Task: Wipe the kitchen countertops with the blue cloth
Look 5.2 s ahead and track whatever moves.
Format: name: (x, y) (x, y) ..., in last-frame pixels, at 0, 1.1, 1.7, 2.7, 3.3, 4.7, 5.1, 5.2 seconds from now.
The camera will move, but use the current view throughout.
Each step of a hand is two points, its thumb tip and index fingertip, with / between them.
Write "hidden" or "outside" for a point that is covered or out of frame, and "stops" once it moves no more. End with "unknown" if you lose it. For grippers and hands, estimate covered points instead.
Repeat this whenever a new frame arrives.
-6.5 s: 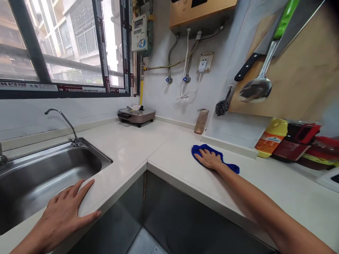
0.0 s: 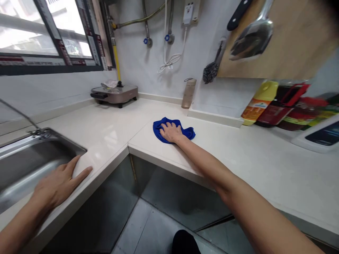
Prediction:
blue cloth: (171, 130) (166, 150) (164, 149) (162, 147) (161, 147) hidden hidden hidden
left hand: (87, 166)/(77, 157) outside outside unknown
right hand: (160, 130)/(161, 127) (150, 151)/(153, 145) (151, 150)/(154, 144) (148, 148)/(152, 141) (149, 148)/(153, 142) unknown

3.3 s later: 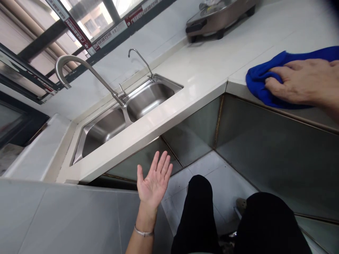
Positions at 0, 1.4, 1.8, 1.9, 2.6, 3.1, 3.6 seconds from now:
blue cloth: (289, 76) hidden hidden hidden (308, 80) (269, 62) (235, 62)
left hand: (141, 163)/(159, 151) (171, 172)/(170, 156) (167, 169)/(183, 158) (165, 169)/(182, 158) (174, 156)/(189, 150) (166, 91)/(164, 88) (171, 96)/(168, 92)

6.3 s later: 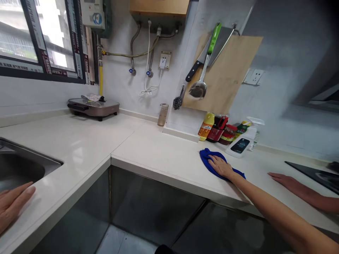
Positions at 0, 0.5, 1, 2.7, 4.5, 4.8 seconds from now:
blue cloth: (218, 164) (205, 177) (149, 162) (209, 187) (217, 193) (214, 189)
right hand: (209, 160)/(208, 156) (195, 174)/(191, 167) (141, 162)/(138, 156) (211, 201)/(199, 196) (216, 206)/(206, 199) (218, 201)/(203, 191)

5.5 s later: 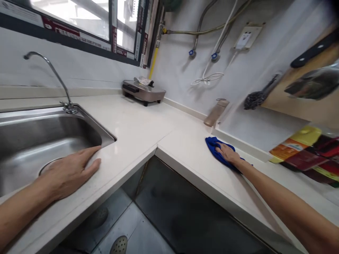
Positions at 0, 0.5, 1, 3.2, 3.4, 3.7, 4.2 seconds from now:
blue cloth: (222, 152) (155, 129) (136, 146) hidden (196, 152) (195, 152) (195, 148)
left hand: (100, 158)/(101, 148) (96, 162)/(105, 162) (96, 159)/(106, 155) (97, 165)/(108, 159) (98, 163)/(108, 159) (100, 162)/(107, 158) (100, 162)/(108, 158)
right hand: (212, 145)/(212, 141) (147, 126)/(147, 122) (125, 147)/(121, 137) unknown

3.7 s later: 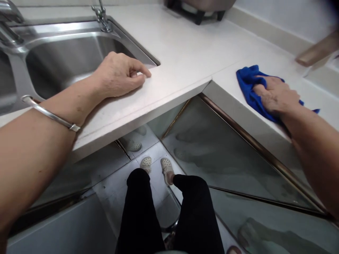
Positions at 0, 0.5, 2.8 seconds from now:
blue cloth: (263, 92) (262, 88) (186, 58)
right hand: (254, 84)/(253, 79) (252, 81)/(252, 75) (175, 52)/(178, 45)

